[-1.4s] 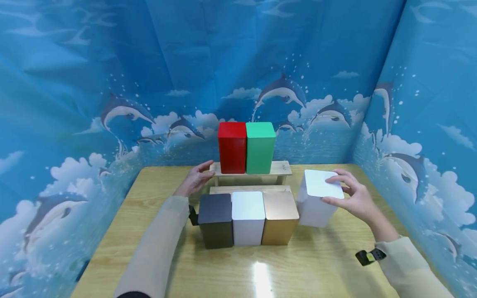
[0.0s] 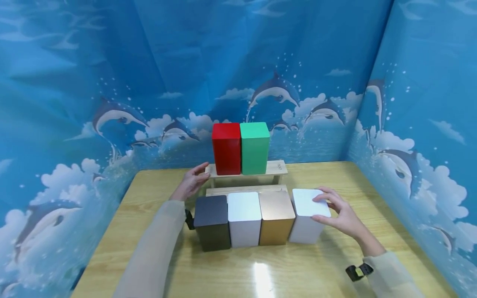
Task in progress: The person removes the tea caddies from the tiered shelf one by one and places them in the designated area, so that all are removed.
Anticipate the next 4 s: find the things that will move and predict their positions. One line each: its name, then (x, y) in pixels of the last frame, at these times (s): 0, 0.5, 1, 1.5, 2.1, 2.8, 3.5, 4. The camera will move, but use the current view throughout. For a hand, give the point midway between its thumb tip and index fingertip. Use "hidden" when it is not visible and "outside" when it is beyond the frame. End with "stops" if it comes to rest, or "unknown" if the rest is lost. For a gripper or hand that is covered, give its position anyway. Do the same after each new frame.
right hand: (313, 209) (310, 209) (312, 204) (316, 198) (311, 188) (300, 173) (285, 153) (275, 141)

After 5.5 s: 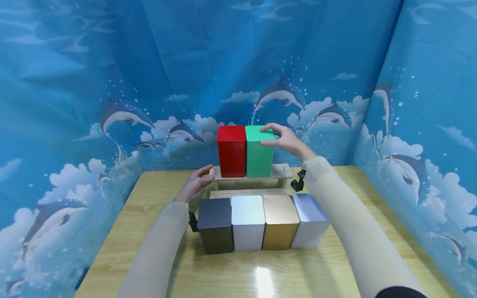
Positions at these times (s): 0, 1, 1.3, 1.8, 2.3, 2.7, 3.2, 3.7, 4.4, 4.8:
green tea caddy: (259, 151) (270, 157) (280, 158) (306, 158) (331, 166) (349, 184) (353, 208) (350, 223) (351, 223) (347, 226)
right hand: (260, 136) (273, 143) (285, 143) (312, 146) (342, 156) (359, 174) (357, 199) (353, 213) (350, 213) (353, 206)

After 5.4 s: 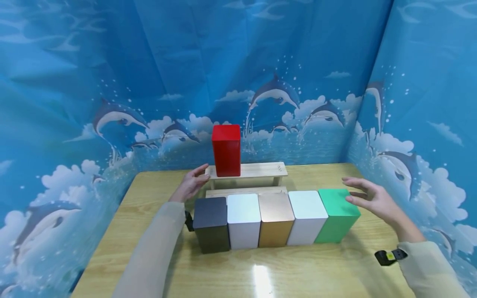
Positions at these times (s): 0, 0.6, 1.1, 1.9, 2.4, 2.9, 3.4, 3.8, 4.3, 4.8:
right hand: (345, 191) (328, 179) (307, 174) (268, 167) (249, 155) (239, 138) (230, 136) (227, 137) (229, 139) (240, 142)

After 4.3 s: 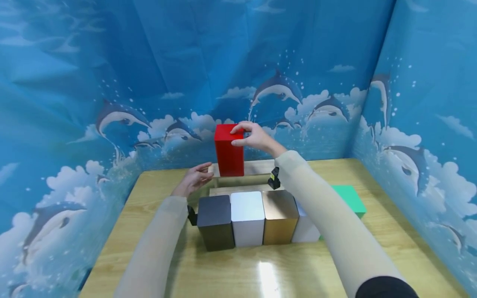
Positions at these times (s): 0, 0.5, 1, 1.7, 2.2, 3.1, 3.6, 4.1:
red tea caddy: (230, 151) (238, 151) (254, 152) (282, 154) (302, 155) (342, 160) (359, 175) (369, 195)
right hand: (231, 137) (242, 140) (256, 141) (286, 142) (309, 143) (355, 151) (369, 170) (373, 192)

